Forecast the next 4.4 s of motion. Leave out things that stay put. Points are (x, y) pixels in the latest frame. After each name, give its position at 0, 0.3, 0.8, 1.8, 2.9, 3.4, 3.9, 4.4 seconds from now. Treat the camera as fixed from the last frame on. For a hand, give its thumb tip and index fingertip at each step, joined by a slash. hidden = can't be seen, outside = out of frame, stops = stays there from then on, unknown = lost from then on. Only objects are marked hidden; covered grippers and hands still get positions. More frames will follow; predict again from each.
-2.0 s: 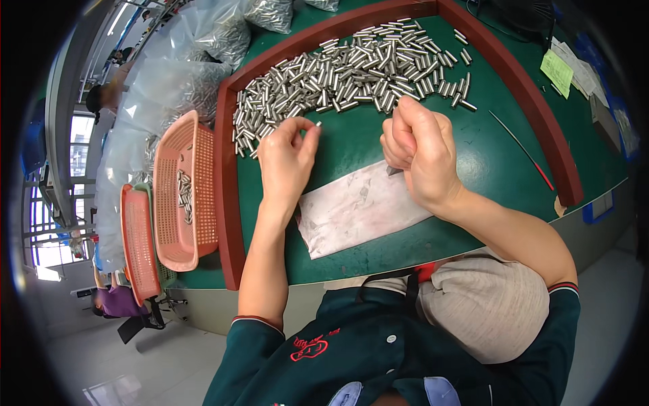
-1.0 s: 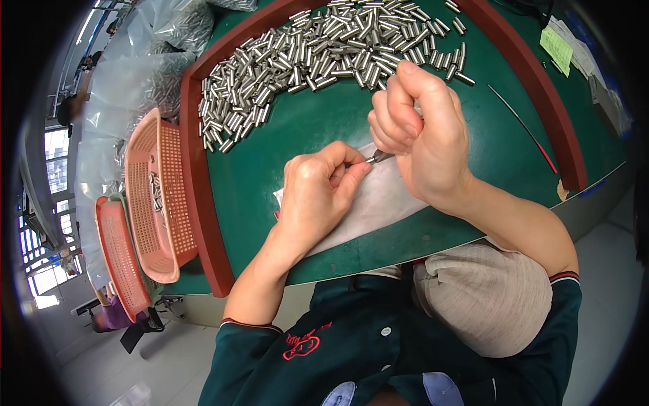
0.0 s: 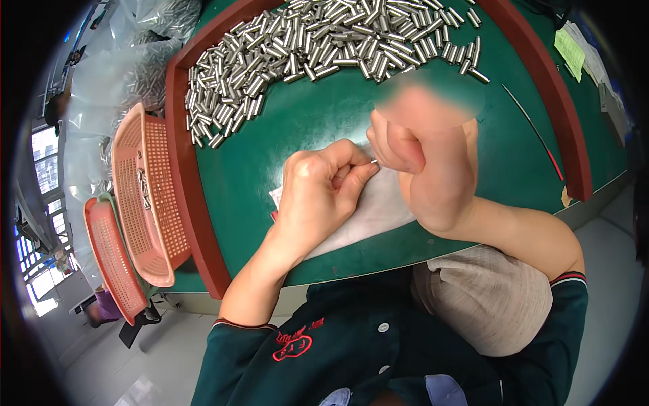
dark metal deburring tool: hidden hidden (387, 165) (393, 159) (400, 169) (409, 175) (414, 177) hidden
small steel pin: (374, 161) (341, 148) (253, 121) hidden hidden hidden hidden hidden
small steel pin: hidden hidden hidden (362, 166) (377, 169) (370, 167) (370, 168) hidden
left hand: (364, 169)/(356, 169) (367, 166)/(357, 164) (230, 119)/(255, 106) (362, 182)/(347, 172) (367, 180)/(358, 178) (362, 175)/(354, 174) (366, 175)/(356, 175) (371, 177)/(361, 178)
right hand: (408, 80)/(421, 155) (393, 98)/(410, 167) (411, 73)/(424, 143) (413, 65)/(425, 136) (421, 66)/(438, 140) (409, 81)/(426, 139) (407, 89)/(420, 143) (398, 111)/(417, 179)

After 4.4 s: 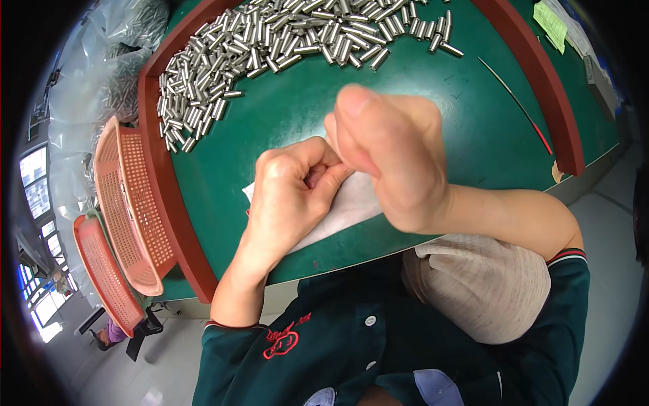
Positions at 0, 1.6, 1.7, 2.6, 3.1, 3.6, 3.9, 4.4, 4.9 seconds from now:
dark metal deburring tool: hidden hidden (359, 151) (364, 146) stops
small steel pin: (233, 93) (346, 153) (345, 153) (345, 154) (346, 151) hidden hidden hidden hidden
small steel pin: hidden hidden hidden hidden hidden hidden hidden (244, 109) (346, 157)
left hand: (344, 168)/(333, 170) (334, 166)/(325, 164) (335, 165)/(325, 164) (338, 164)/(328, 166) (334, 160)/(324, 159) (84, 232)/(79, 211) (143, 170)/(135, 164) (247, 117)/(240, 114) (338, 168)/(332, 156)

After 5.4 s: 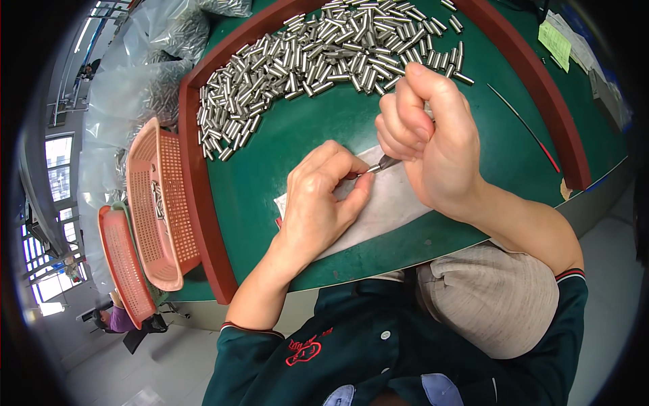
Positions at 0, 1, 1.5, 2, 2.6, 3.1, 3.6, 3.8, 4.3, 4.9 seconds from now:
small steel pin: (372, 168) (346, 150) (331, 140) hidden hidden hidden hidden hidden hidden hidden
small steel pin: hidden hidden hidden (322, 85) (369, 178) (367, 167) stops
left hand: (361, 179)/(356, 177) (363, 176)/(363, 173) (324, 147)/(323, 131) (327, 92)/(319, 88) (367, 195)/(351, 187) (363, 178)/(352, 175) stops
right hand: (412, 67)/(430, 130) (378, 96)/(404, 164) (399, 77)/(418, 138) unknown

